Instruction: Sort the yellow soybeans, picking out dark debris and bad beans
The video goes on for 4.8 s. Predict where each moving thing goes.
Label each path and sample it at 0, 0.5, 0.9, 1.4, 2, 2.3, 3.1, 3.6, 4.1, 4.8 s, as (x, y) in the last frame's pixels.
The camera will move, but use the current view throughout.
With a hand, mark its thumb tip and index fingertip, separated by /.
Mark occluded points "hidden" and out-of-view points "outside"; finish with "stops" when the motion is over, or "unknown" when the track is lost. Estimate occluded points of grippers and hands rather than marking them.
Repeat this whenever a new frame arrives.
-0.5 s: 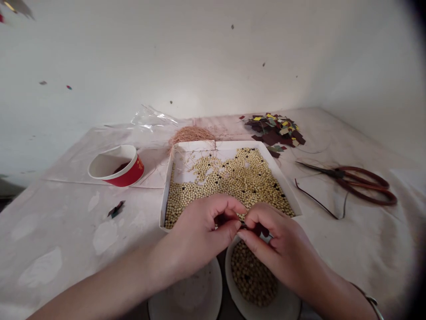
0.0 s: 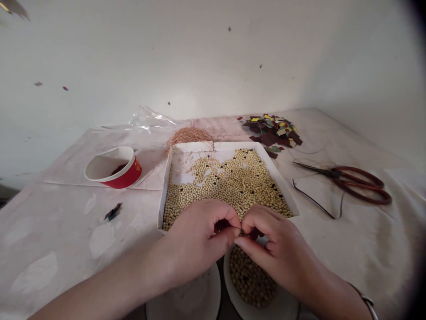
small dark red sandpaper piece: (242, 233) (237, 225) (227, 214) (223, 214) (224, 212) (225, 210) (228, 213) (229, 213) (229, 216) (238, 228)
left hand: (231, 231)/(238, 237) (226, 221)/(232, 228) (223, 210)/(225, 216) (222, 211)/(223, 216) (223, 210)/(223, 213) (223, 209)/(223, 212) (224, 211)/(225, 215) (224, 211)/(226, 215) (227, 214)/(227, 219) (238, 227)/(235, 230)
right hand: (242, 235)/(251, 242) (248, 232)/(245, 235) (260, 212)/(262, 216) (259, 213)/(257, 216) (258, 215)/(257, 220) (256, 216)/(255, 216) (257, 215)/(255, 220) (259, 212)/(256, 208) (259, 207)/(258, 212) (246, 238)/(246, 248)

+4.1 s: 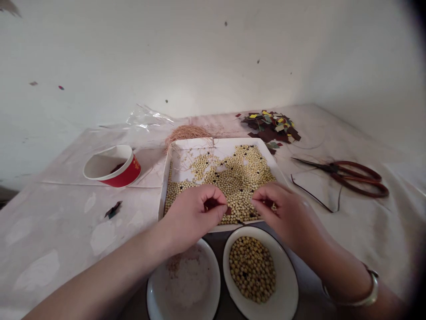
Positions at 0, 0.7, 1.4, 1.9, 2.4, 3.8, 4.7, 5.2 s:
small dark red sandpaper piece: (228, 211) (236, 222) (236, 221) (237, 222) (238, 222) (232, 209) (236, 221) (236, 224)
left hand: (225, 209)/(226, 214) (236, 221)/(233, 224) (234, 221)/(233, 224) (234, 222)/(233, 225) (234, 222)/(233, 225) (229, 205)/(229, 210) (236, 221)/(234, 224) (236, 223)/(235, 227)
right hand: (257, 203)/(257, 207) (244, 232)/(244, 241) (244, 229)/(243, 237) (243, 227)/(243, 238) (244, 228)/(244, 239) (258, 204)/(256, 208) (247, 229)/(243, 238) (248, 228)/(244, 237)

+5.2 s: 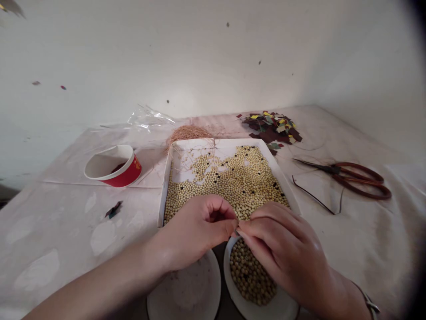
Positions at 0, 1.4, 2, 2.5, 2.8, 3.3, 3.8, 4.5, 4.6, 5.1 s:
small dark red sandpaper piece: (237, 225) (228, 206) (230, 206) (231, 207) (231, 208) (231, 208) (237, 219) (237, 220) (237, 221) (232, 210)
left hand: (237, 224)/(235, 228) (229, 202)/(225, 206) (230, 204)/(226, 208) (231, 203)/(228, 207) (230, 204)/(228, 209) (229, 204)/(229, 209) (234, 217)/(234, 222) (234, 219)/(234, 222) (234, 219)/(234, 223) (228, 207)/(230, 212)
right hand: (249, 229)/(245, 238) (254, 213)/(251, 214) (250, 214)/(250, 215) (250, 212)/(244, 207) (251, 212)/(249, 215) (251, 206)/(249, 210) (247, 221)/(245, 228) (244, 222)/(244, 230) (243, 222)/(244, 230) (246, 231)/(245, 238)

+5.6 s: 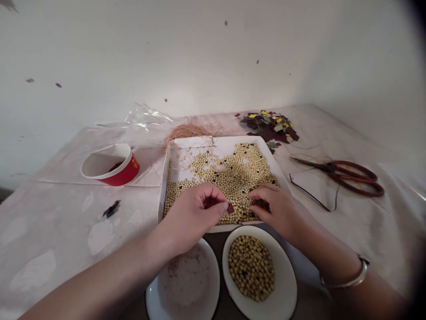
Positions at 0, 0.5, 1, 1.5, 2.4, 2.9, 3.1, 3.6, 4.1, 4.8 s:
small dark red sandpaper piece: (230, 208) (231, 210) (237, 217) stops
left hand: (229, 204)/(228, 209) (228, 207)/(228, 211) (232, 217)/(233, 222) (232, 217)/(235, 222) (232, 215)/(233, 219) (229, 213)/(231, 218) (230, 214)/(231, 217) stops
right hand: (254, 205)/(248, 199) (251, 207)/(248, 211) (242, 218)/(246, 221) (240, 224)/(247, 230) (254, 204)/(249, 202) (254, 209)/(251, 211) (252, 209)/(248, 206) (251, 207)/(250, 211) (240, 217)/(244, 218) (241, 218)/(239, 216)

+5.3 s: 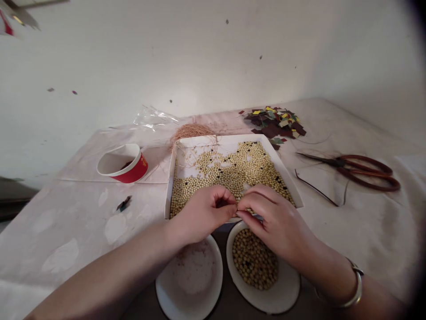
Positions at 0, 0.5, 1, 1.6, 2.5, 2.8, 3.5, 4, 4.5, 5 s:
right hand: (243, 209)/(241, 214) (245, 208)/(245, 219) (249, 233)/(249, 235) (261, 202)/(258, 205) (258, 205)/(253, 206) (258, 205)/(255, 206) (244, 215)/(245, 222) (244, 211)/(244, 218) (243, 209)/(241, 216) (248, 218)/(249, 222)

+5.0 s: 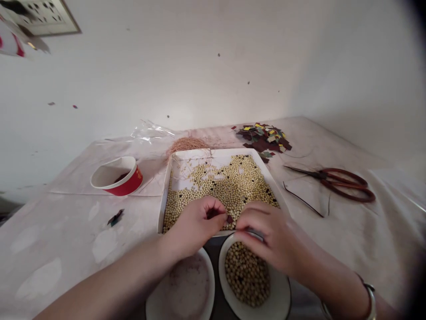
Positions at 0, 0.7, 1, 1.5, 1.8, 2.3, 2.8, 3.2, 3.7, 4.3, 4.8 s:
left hand: (226, 217)/(227, 221) (225, 216)/(226, 220) (226, 218)/(226, 221) (230, 220)/(229, 223) (229, 219)/(228, 223) (229, 217)/(228, 220) (229, 217)/(228, 221) (227, 218)/(227, 221) (231, 221)/(229, 224) (232, 225)/(233, 228) (229, 218)/(229, 222)
right hand: (240, 231)/(240, 234) (254, 213)/(251, 218) (252, 208)/(250, 213) (234, 222)/(234, 228) (233, 224)/(233, 231) (239, 235)/(241, 239) (251, 212)/(247, 208) (243, 212)/(243, 216) (233, 221)/(235, 219) (234, 230)/(242, 233) (241, 228)/(255, 239)

